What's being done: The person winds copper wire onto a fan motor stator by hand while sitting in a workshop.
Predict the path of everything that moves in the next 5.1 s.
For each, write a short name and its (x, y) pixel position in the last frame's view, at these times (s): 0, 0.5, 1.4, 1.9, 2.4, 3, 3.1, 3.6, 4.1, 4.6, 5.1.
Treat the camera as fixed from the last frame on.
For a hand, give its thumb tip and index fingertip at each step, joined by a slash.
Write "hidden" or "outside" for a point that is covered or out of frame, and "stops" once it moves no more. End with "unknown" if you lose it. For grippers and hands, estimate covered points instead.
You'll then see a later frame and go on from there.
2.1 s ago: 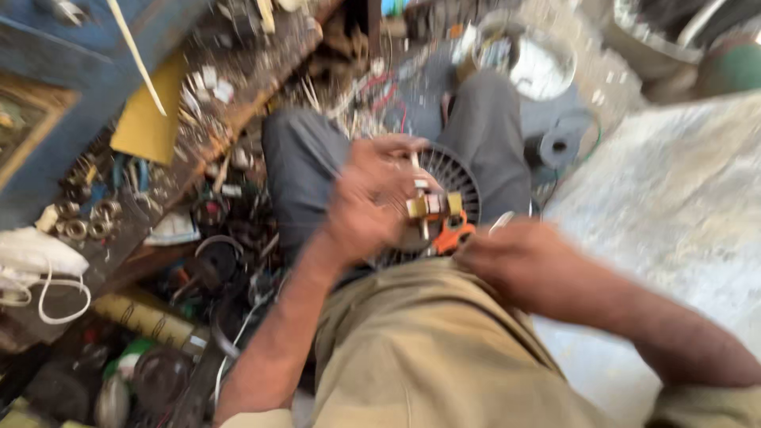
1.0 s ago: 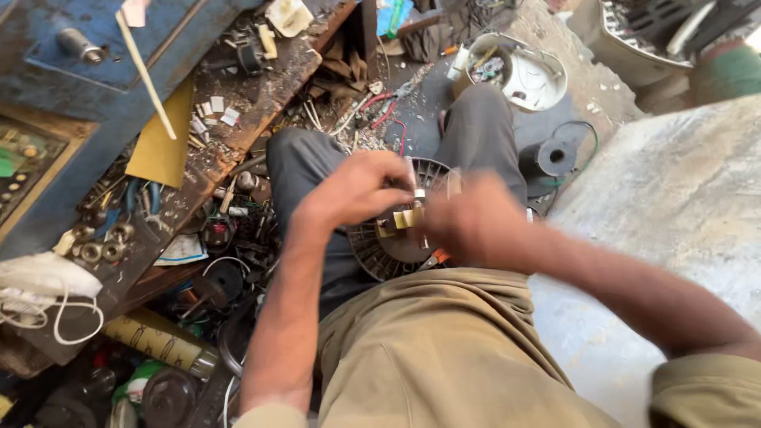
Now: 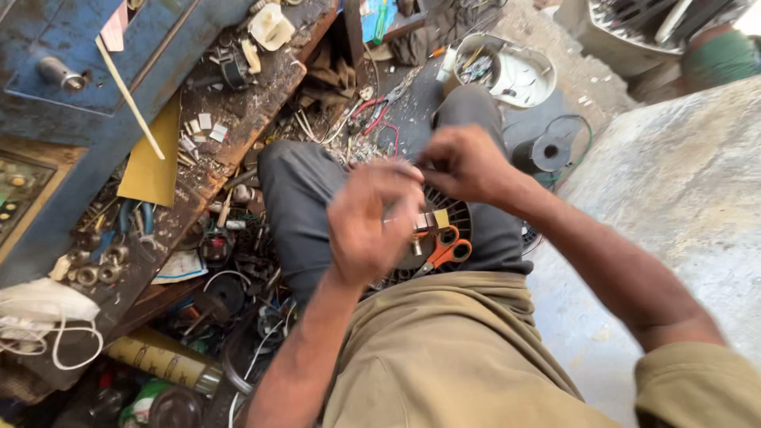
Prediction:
thin copper wire: (416, 168) (425, 167) (391, 214) (413, 136) (422, 163) (407, 160) (404, 151) (418, 162) (428, 155) (429, 160) (403, 260)
left hand: (428, 209)/(429, 200) (427, 243)/(430, 234) (413, 186)/(409, 174) (429, 182)/(419, 173) (438, 201)/(430, 195) (421, 204)/(416, 197) (413, 184)/(404, 177) (426, 208)/(424, 199) (432, 253)/(446, 236) (423, 250)/(419, 244) (395, 195)/(404, 184)
right hand: (425, 163)/(422, 156) (437, 192)/(440, 185) (437, 214)/(440, 214) (430, 160)/(435, 155) (423, 159)/(430, 154) (412, 147)/(420, 140) (422, 162)/(429, 159) (419, 157)/(423, 152) (441, 182)/(445, 175) (456, 197)/(460, 188) (453, 287)/(458, 282)

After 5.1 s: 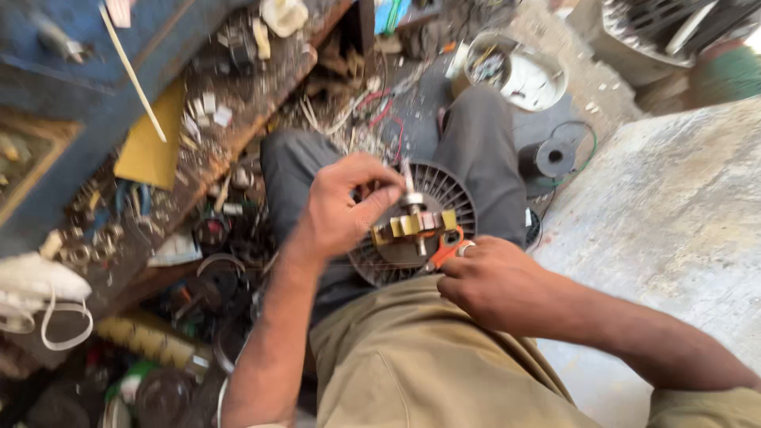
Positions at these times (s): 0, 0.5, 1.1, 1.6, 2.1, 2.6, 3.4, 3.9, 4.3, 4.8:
thin copper wire: (404, 269) (405, 201) (409, 177) (408, 145) (409, 179) (420, 167) (409, 146) (410, 170) (445, 225) (396, 273)
left hand: (398, 205)/(407, 193) (417, 197)/(409, 183) (417, 186)/(410, 173) (416, 184)/(409, 177) (409, 222)/(410, 213) (417, 261)/(418, 248) (421, 183)/(414, 172) (424, 209)/(422, 199) (413, 252)/(421, 242) (399, 219)/(401, 210)
right hand: (453, 297)/(459, 292) (435, 206)/(440, 206) (435, 183)/(444, 185) (421, 156)/(436, 151) (416, 178)/(419, 170) (442, 203)/(448, 192) (428, 162)/(431, 159) (422, 163)/(423, 154) (468, 247)/(473, 244) (461, 298)/(463, 289)

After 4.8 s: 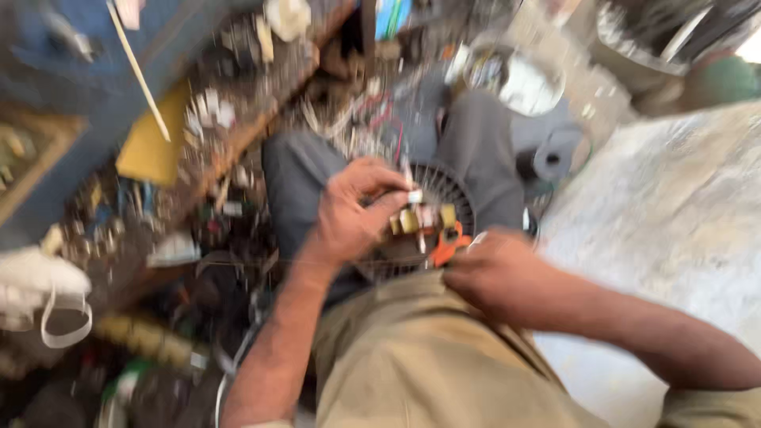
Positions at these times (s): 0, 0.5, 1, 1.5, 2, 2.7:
thin copper wire: (398, 266) (412, 208) (423, 142) (441, 213) (411, 264) (413, 177)
left hand: (403, 212)/(405, 203) (416, 184)/(420, 173) (432, 184)/(423, 174) (425, 247)/(427, 237) (404, 187)/(410, 175) (422, 191)/(415, 181)
right hand: (462, 293)/(465, 284) (448, 237)/(446, 231) (438, 164)/(439, 162) (462, 218)/(449, 213) (452, 280)/(445, 266) (443, 185)/(439, 182)

